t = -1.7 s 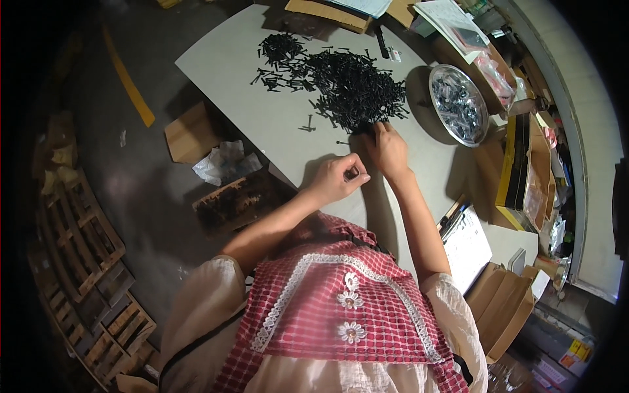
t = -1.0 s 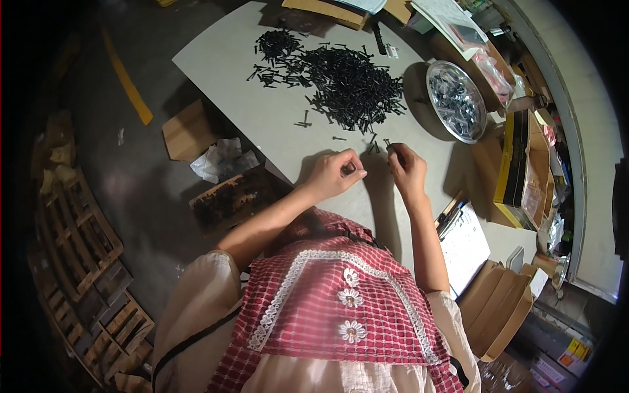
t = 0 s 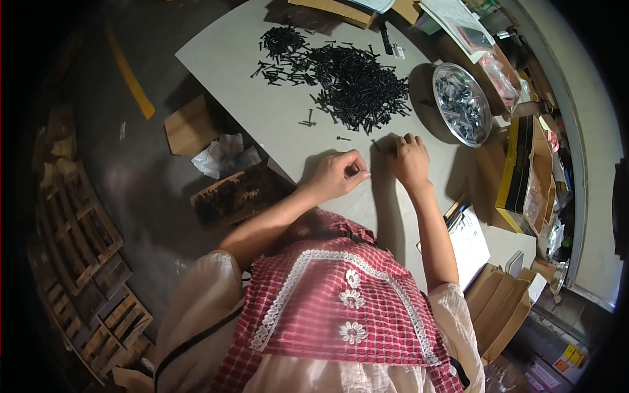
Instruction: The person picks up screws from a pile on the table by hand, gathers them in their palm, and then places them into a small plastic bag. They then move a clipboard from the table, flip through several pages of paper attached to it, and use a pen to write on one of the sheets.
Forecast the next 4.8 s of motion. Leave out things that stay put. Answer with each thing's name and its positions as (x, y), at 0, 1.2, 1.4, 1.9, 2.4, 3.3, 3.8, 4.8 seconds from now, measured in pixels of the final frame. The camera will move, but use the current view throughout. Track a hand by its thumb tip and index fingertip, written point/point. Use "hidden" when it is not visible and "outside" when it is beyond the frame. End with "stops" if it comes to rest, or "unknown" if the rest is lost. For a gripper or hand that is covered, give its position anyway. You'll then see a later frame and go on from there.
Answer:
small clear plastic bag: (352, 171) (349, 171) (353, 178) (353, 176) (350, 173) (359, 179) (365, 180) hidden
small bunch of black screws: (396, 147) (376, 133) (349, 134) (359, 171) hidden hidden hidden hidden
left hand: (368, 176)/(361, 171) (367, 174)/(359, 171) (368, 181)/(361, 177) (364, 178)/(364, 167) (352, 182)/(361, 164) (357, 174)/(356, 170) stops
right hand: (392, 152)/(396, 144) (371, 136)/(374, 130) (350, 141)/(351, 133) (363, 178)/(363, 166) (369, 190)/(367, 174) (372, 183)/(378, 180) (369, 188)/(375, 186) (405, 179)/(407, 173)

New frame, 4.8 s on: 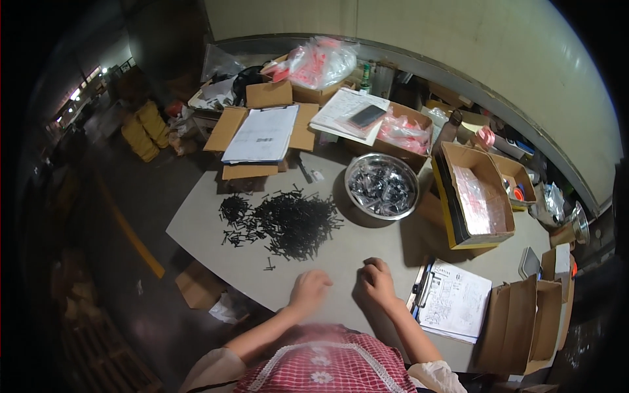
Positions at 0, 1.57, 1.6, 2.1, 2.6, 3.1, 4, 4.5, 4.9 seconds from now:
white clipboard with handwritten sheets: (350, 115) (350, 115) (350, 115) (350, 115) (350, 115) (350, 115) (355, 107) (338, 73) (300, 75)
left hand: (325, 288)/(328, 284) outside outside outside outside (354, 239)/(327, 235) (338, 107)/(336, 107) (321, 84)/(319, 97) (267, 100)/(268, 98)
right hand: (364, 275)/(363, 270) (371, 268)/(371, 260) (371, 268)/(371, 260) (373, 269)/(372, 261) (372, 269)/(371, 262) (372, 272)/(371, 264) (373, 271)/(371, 263) (374, 267)/(373, 263) (374, 266)/(373, 262)

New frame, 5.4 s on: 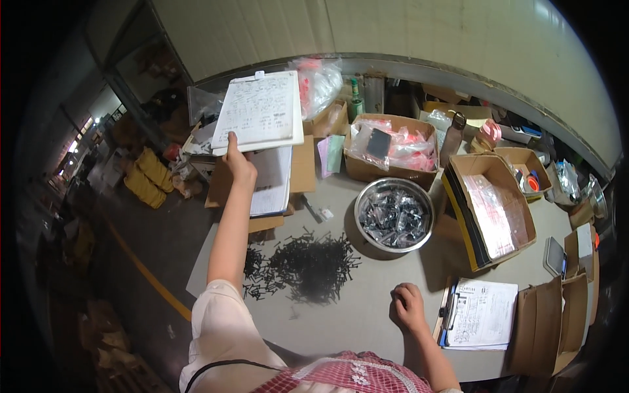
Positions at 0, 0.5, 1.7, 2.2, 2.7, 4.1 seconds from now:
white clipboard with handwritten sheets: (258, 111) (290, 99) (396, 317) (411, 333) (405, 333) (402, 340)
left hand: (232, 132)/(234, 131) (289, 111)/(290, 112) (354, 352)/(359, 343) (375, 365)/(375, 350) (402, 367)/(391, 352) (346, 314)/(345, 317)
right hand: (397, 299)/(397, 291) (399, 299)/(397, 294) (429, 367)/(416, 335) (419, 373)/(422, 340) (406, 382)/(415, 345) (428, 370)/(436, 338)

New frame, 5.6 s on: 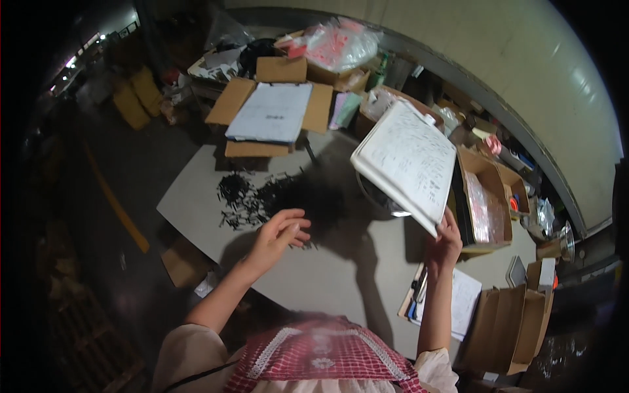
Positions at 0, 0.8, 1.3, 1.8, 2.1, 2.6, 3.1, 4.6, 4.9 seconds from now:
white clipboard with handwritten sheets: (407, 163) (326, 49) (307, 50) (319, 55) (348, 66) (495, 167) (496, 187) (514, 204) (514, 204)
left hand: (297, 225)/(303, 213) (253, 155)/(240, 131) (233, 140)/(235, 137) (233, 147)/(225, 138) (216, 150)/(209, 144) (213, 161)/(210, 152) (251, 181)/(248, 164) (288, 147)/(277, 122) (285, 145)/(272, 119)
right hand: (440, 225)/(440, 203) (321, 58)/(327, 60) (302, 67)/(307, 63) (341, 59)/(341, 59) (390, 67)/(390, 63) (511, 215)/(516, 208) (517, 227)/(518, 218) (504, 284)/(503, 278) (426, 318)/(425, 313)

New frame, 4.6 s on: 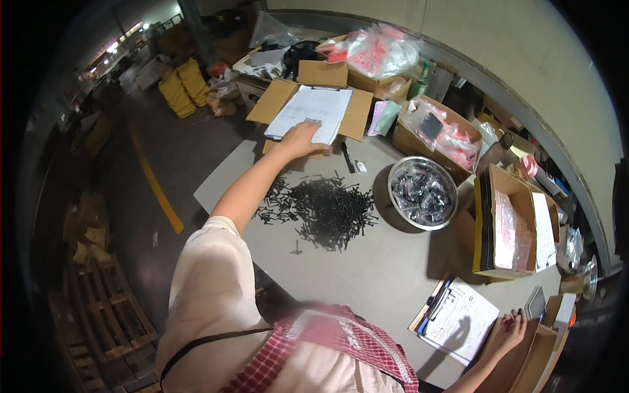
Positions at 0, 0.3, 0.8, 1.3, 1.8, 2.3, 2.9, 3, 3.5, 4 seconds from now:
blue clipboard with white sheets: (310, 113) (310, 113) (310, 113) (310, 113) (310, 113) (310, 113) (329, 138) (345, 153) (417, 280) (408, 319)
left hand: (326, 149)/(317, 124) (323, 147)/(313, 121) (299, 103)/(297, 95) (283, 85)/(283, 91) (288, 86)/(285, 90) (284, 86)/(282, 91) (295, 86)/(293, 91) (301, 98)/(306, 101) (387, 237)/(384, 239) (402, 281)/(403, 282)
right hand: (519, 316)/(520, 309) (435, 337)/(436, 332) (409, 321)/(409, 315) (408, 322)/(408, 317) (402, 316)/(403, 309) (343, 151)/(337, 160) (356, 182)/(356, 171) (375, 208)/(374, 194) (421, 333)/(424, 314) (410, 357)/(413, 343)

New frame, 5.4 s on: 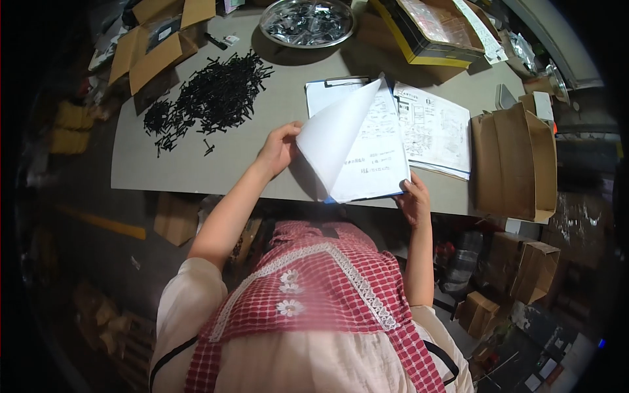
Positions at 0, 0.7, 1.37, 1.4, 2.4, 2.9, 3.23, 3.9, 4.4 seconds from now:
left hand: (296, 128)/(302, 128) (287, 120)/(303, 119) (267, 75)/(277, 77) (268, 75)/(278, 77) (287, 41)/(295, 43) (337, 2)/(324, 9) outside (330, 8)/(307, 11) (320, 7)/(302, 8)
right hand: (404, 181)/(400, 165) (405, 180)/(409, 174) (388, 182)/(389, 174) (388, 182)/(389, 175) (406, 166)/(408, 164) (404, 160)/(407, 159) (401, 161)/(401, 148) (402, 162)/(398, 142) (402, 160)/(394, 146)

